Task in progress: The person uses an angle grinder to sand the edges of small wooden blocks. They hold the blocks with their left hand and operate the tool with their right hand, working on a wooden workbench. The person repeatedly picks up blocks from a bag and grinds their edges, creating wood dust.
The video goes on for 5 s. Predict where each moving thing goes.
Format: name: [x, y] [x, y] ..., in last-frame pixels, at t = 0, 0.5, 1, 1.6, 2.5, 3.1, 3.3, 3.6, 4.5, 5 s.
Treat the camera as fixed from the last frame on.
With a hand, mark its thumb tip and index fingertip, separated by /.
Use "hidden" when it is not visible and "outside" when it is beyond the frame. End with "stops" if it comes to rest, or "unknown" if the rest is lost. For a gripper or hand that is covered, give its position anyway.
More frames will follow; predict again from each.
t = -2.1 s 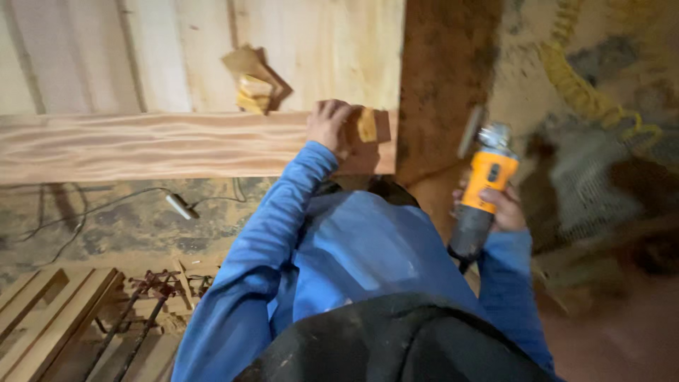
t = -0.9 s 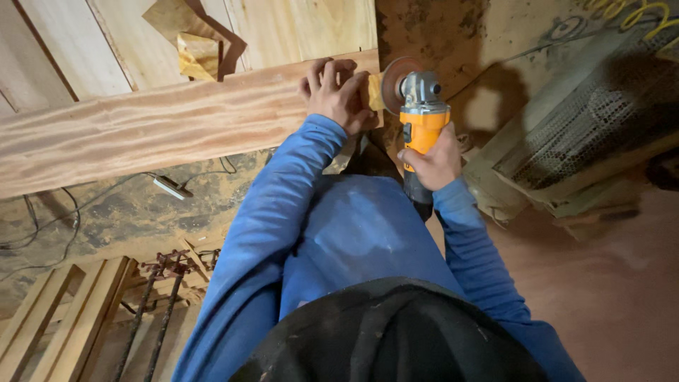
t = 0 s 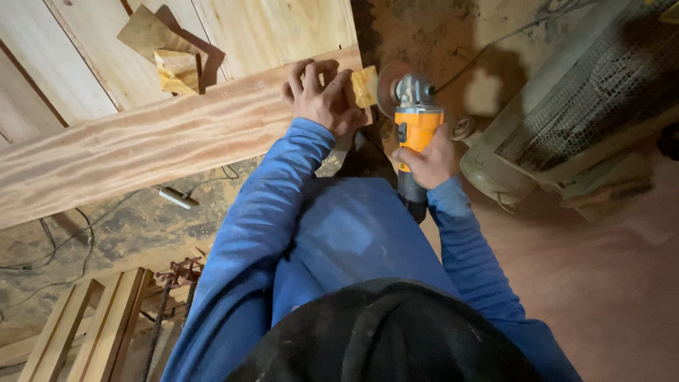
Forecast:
orange angle grinder: [416, 131] [412, 124] [430, 120] [409, 125] [413, 129] [418, 130] [422, 132] [424, 126] [404, 128] [406, 126]
small pointed wooden block: [361, 88] [358, 90] [345, 86] [351, 90] [353, 91] [353, 90] [347, 93] [347, 90] [349, 97] [349, 96]
left hand: [355, 116]/[348, 73] [355, 117]/[346, 76] [356, 116]/[318, 84] [348, 120]/[338, 77] [347, 115]/[339, 77] [351, 120]/[338, 80] [334, 115]/[327, 62] [359, 111]/[321, 90] [346, 121]/[335, 83] [347, 122]/[336, 83]
right hand: [399, 152]/[422, 128] [395, 142]/[417, 118] [411, 137]/[428, 111] [392, 148]/[413, 111] [393, 150]/[419, 119] [399, 150]/[422, 127] [403, 153]/[426, 127] [402, 148]/[418, 119] [388, 152]/[408, 116] [391, 149]/[413, 116]

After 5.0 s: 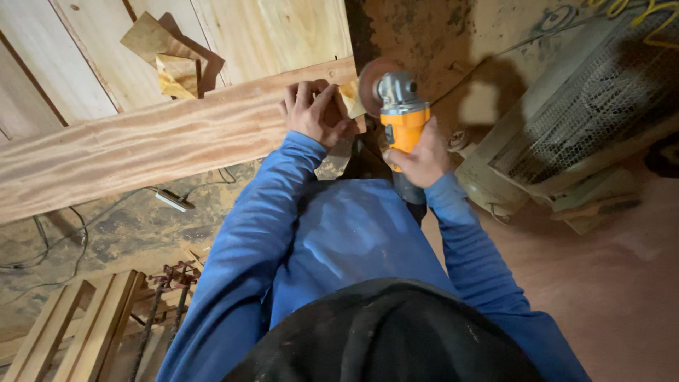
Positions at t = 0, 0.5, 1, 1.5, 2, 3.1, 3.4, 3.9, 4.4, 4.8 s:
orange angle grinder: [404, 129] [414, 132] [417, 126] [401, 127] [410, 127] [420, 135] [416, 135] [410, 132] [408, 142] [409, 158]
left hand: [346, 125]/[336, 87] [334, 119]/[332, 80] [354, 115]/[325, 84] [347, 122]/[335, 84] [347, 123]/[336, 85] [344, 125]/[334, 85] [344, 119]/[338, 88] [338, 118]/[339, 90] stops
right hand: [389, 152]/[411, 120] [397, 152]/[420, 123] [397, 146]/[418, 114] [386, 151]/[406, 120] [391, 150]/[414, 114] [403, 155]/[426, 129] [408, 151]/[408, 130] [411, 130]/[396, 127] [410, 142]/[396, 138] [407, 157]/[394, 161]

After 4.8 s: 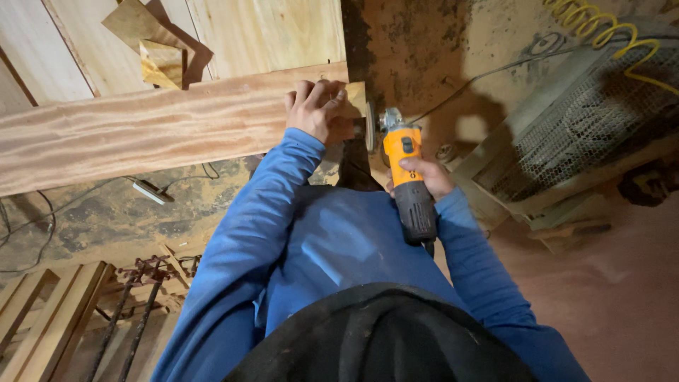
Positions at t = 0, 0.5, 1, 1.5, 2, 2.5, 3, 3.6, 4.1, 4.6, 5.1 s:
orange angle grinder: [405, 164] [406, 125] [407, 128] [398, 133] [396, 142] [397, 144] [413, 122] [406, 131] [401, 133] [401, 146] [412, 123]
small pointed wooden block: [351, 101] [348, 102] [328, 97] [335, 100] [334, 98] [336, 97] [327, 98] [332, 96] [340, 95] [340, 94] [331, 99]
left hand: [339, 114]/[346, 92] [343, 128]/[346, 90] [332, 116]/[329, 89] [326, 114]/[327, 90] [325, 106]/[326, 91] [327, 99]/[329, 93] [326, 110]/[325, 84] [326, 116]/[320, 85] [331, 116]/[329, 89] [331, 118]/[330, 85] [327, 125]/[326, 84]
right hand: [404, 163]/[390, 166] [408, 123]/[392, 118] [409, 125]/[393, 119] [398, 129]/[384, 130] [396, 141]/[384, 136] [394, 141]/[381, 138] [411, 119]/[396, 115] [404, 131]/[391, 121] [399, 131]/[388, 124] [399, 146]/[388, 139] [412, 122]/[398, 116]

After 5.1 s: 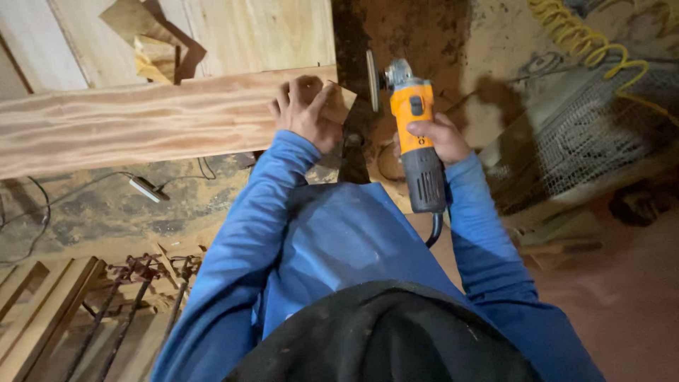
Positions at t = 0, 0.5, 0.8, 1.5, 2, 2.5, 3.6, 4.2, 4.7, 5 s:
orange angle grinder: [415, 129] [408, 151] [404, 153] [397, 143] [398, 140] [413, 162] [475, 177] [477, 161] [411, 140] [416, 174]
small pointed wooden block: [336, 103] [337, 101] [338, 103] [341, 105] [340, 105] [331, 102] [219, 39] [191, 40] stops
small pointed wooden block: [133, 21] [133, 21] [133, 21] [133, 21] [133, 21] [133, 21] [233, 56] [307, 94] [293, 66] [330, 94]
left hand: [331, 128]/[331, 88] [333, 117]/[326, 89] [334, 123]/[330, 94] [330, 129]/[329, 95] [329, 123]/[332, 91] [330, 114]/[321, 95] [232, 55]/[192, 20] [304, 110]/[311, 88] [265, 88]/[278, 48] [319, 115]/[328, 70]
right hand: [414, 127]/[401, 122] [406, 149]/[394, 142] [402, 152]/[390, 146] [395, 141]/[383, 138] [396, 140]/[382, 133] [414, 155]/[401, 157] [491, 182]/[472, 158] [478, 174]/[482, 145] [402, 161]/[403, 135] [401, 184]/[405, 164]

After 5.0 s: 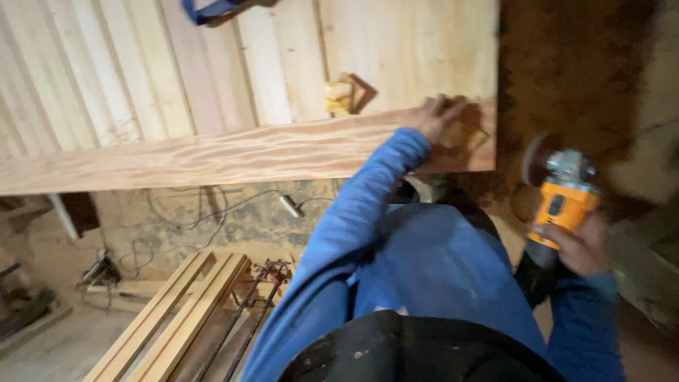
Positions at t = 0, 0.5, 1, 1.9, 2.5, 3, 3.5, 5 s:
orange angle grinder: [560, 218] [570, 213] [562, 209] [543, 187] [545, 187] [532, 181] [536, 193] [524, 179]
small pointed wooden block: [464, 129] [472, 133] [493, 140] [491, 145] [492, 138] [484, 137] [476, 144] [471, 131]
left hand: [449, 147]/[463, 105] [458, 134]/[464, 120] [483, 157]/[487, 123] [492, 163]/[495, 125] [489, 161]/[486, 122] [461, 161]/[471, 120] [456, 171]/[468, 128] [461, 153]/[460, 117]
right hand: [539, 227]/[547, 205] [554, 225]/[558, 205] [539, 220]/[550, 206] [521, 200]/[553, 184] [519, 202]/[559, 183] [509, 190]/[519, 181] [508, 204]/[541, 189] [500, 193]/[538, 175]

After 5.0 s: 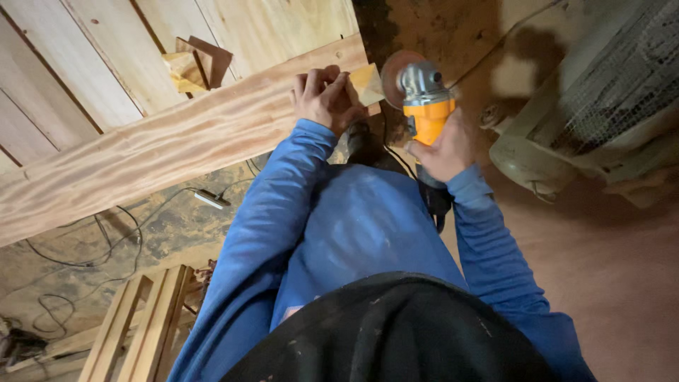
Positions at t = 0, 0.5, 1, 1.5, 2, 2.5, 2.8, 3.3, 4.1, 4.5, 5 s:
orange angle grinder: [428, 121] [431, 129] [432, 128] [435, 125] [420, 126] [426, 130] [418, 129] [436, 129] [403, 122] [417, 119] [413, 113]
small pointed wooden block: [363, 86] [362, 87] [363, 87] [349, 91] [362, 96] [362, 94] [360, 100] [352, 90] [348, 97] [352, 93] [354, 92]
left hand: [360, 112]/[345, 74] [364, 113]/[346, 75] [364, 114]/[347, 73] [363, 106]/[325, 84] [369, 113]/[348, 79] [365, 117]/[353, 85] [358, 119]/[346, 86] [344, 111]/[325, 67] [349, 116]/[335, 85] stops
right hand: [410, 143]/[439, 113] [413, 150]/[443, 119] [412, 149]/[451, 117] [415, 146]/[446, 118] [403, 150]/[430, 114] [410, 156]/[441, 123] [404, 152]/[434, 119] [418, 149]/[450, 127] [391, 149]/[419, 113] [402, 143]/[430, 110] [398, 138]/[431, 102]

